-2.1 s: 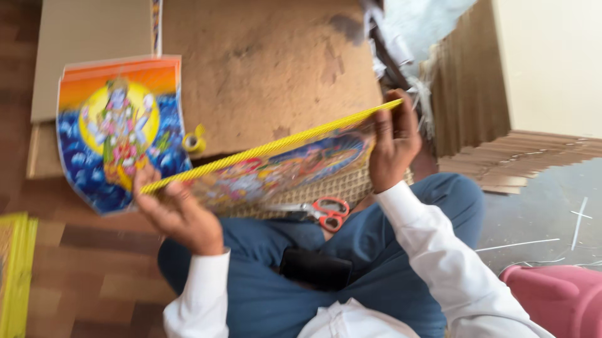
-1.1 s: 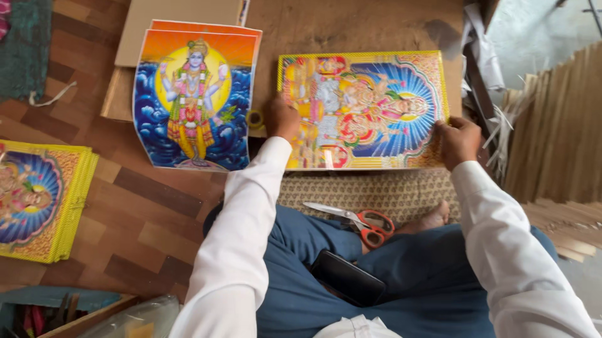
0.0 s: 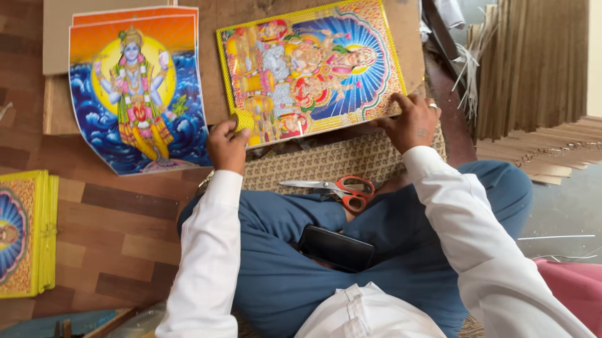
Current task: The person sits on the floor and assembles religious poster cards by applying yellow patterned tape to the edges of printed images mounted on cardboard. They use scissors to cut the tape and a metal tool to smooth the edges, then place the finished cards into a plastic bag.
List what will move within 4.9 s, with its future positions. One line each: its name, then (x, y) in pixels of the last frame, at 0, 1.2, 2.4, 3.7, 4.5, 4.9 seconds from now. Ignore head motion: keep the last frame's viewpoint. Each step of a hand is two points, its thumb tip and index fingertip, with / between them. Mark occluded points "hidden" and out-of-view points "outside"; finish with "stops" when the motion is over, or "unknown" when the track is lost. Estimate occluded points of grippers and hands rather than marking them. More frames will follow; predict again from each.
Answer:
yellow-bordered Lakshmi poster card: (310, 73) (300, 82) stops
roll of yellow patterned tape: (242, 122) (306, 155) (243, 167) stops
left hand: (246, 130)/(239, 124) (319, 169)/(310, 162) (254, 158)/(247, 158) (251, 160)/(247, 160) (249, 162)/(245, 162) (247, 158)/(241, 155)
right hand: (377, 120)/(393, 98) (325, 151)/(322, 149) (412, 91)/(415, 98) (408, 89)/(411, 95) (404, 91)/(408, 96) (405, 89)/(411, 91)

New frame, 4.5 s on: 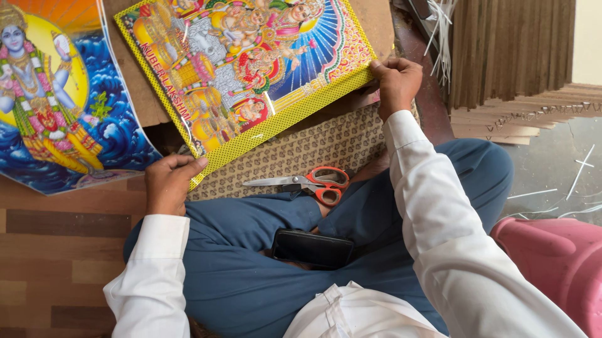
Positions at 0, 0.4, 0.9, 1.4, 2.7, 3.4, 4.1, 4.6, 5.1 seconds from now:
roll of yellow patterned tape: (195, 176) (196, 168) (196, 167) (197, 168) (195, 179) (199, 175) (221, 167) (225, 164) (215, 149)
orange-handled scissors: (308, 182) (308, 182) (308, 182) (308, 182) (308, 182) (308, 182) (300, 212) (268, 190) (270, 190)
left hand: (204, 161)/(199, 161) (201, 156)/(194, 153) (203, 152)/(196, 151) (204, 153)/(197, 152) (202, 159)/(198, 157) (211, 156)/(205, 154) (231, 143)/(230, 147) (234, 144)/(234, 141) (211, 138)/(212, 133)
right hand: (373, 64)/(378, 69) (375, 60)/(381, 62) (377, 59)/(388, 61) (378, 60)/(389, 62) (232, 182)/(210, 153) (345, 111)/(380, 59) (297, 221)/(293, 206) (259, 199)/(258, 192) (263, 210)/(263, 190)

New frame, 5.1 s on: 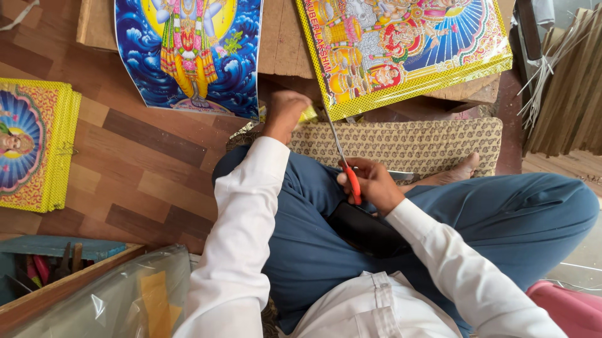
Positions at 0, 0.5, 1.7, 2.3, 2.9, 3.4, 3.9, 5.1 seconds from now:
yellow-bordered Lakshmi poster card: (400, 36) (400, 36) outside (471, 21) (472, 17) (469, 24) (490, 31) (499, 13)
roll of yellow patterned tape: (307, 114) (270, 53) hidden hidden hidden hidden (275, 52) (275, 52)
orange-handled scissors: (346, 167) (378, 175) stops
left hand: (306, 102)/(307, 98) (315, 63)/(296, 50) (349, 50)/(352, 39) outside outside outside outside outside
right hand: (340, 181)/(341, 164) (389, 172)/(389, 148) outside outside outside outside outside (424, 27)/outside

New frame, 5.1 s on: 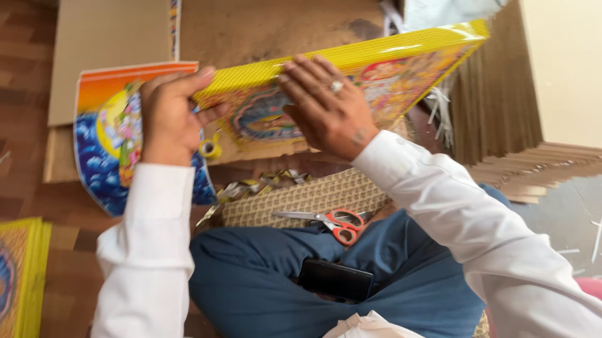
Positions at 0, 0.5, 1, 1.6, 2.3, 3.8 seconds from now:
yellow-bordered Lakshmi poster card: (329, 94) (337, 92) (330, 93) (330, 98) (325, 109) (337, 95)
left hand: (206, 71)/(207, 72) (200, 70)/(200, 77) (201, 71)/(202, 70) (201, 76)/(201, 74) (192, 66)/(196, 85) (203, 79)/(198, 72)
right hand: (293, 111)/(288, 81) (468, 20)/(468, 32) (457, 36)/(446, 29) (461, 42)/(465, 18) (318, 76)/(319, 66) (488, 23)/(466, 28)

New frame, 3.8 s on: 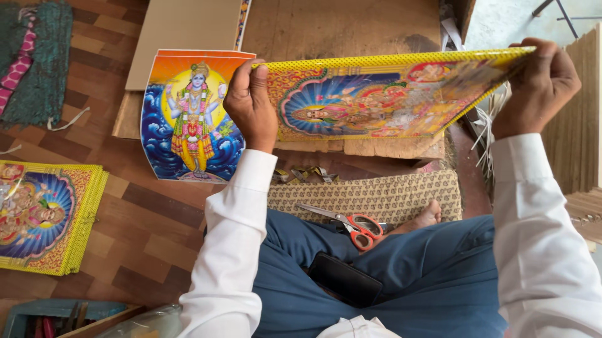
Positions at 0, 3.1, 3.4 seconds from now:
yellow-bordered Lakshmi poster card: (376, 99) (38, 193) (38, 193)
left hand: (260, 68)/(257, 62) (203, 147)/(203, 144) (288, 163)/(285, 158)
right hand: (546, 48)/(522, 52) (461, 142)/(480, 128) (545, 156)/outside

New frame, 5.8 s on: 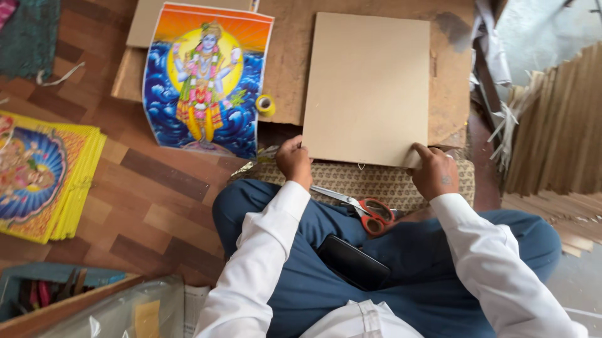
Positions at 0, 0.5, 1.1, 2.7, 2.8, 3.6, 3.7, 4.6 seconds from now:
plain cardboard backing sheet: (367, 89) (362, 77) (369, 81) (303, 61) (300, 75) (352, 83) stops
blue and orange deity print: (205, 83) (216, 79) (225, 81) (376, 70) (372, 75) (358, 79) stops
left hand: (304, 146)/(303, 139) (208, 108)/(191, 107) (170, 110)/(162, 108) unknown
right hand: (408, 170)/(415, 146) (404, 159)/(412, 146) (414, 158)/(425, 145) (407, 134)/(405, 130) (404, 139)/(403, 135) (404, 150)/(405, 142) (406, 149)/(406, 142) (403, 150)/(410, 144)

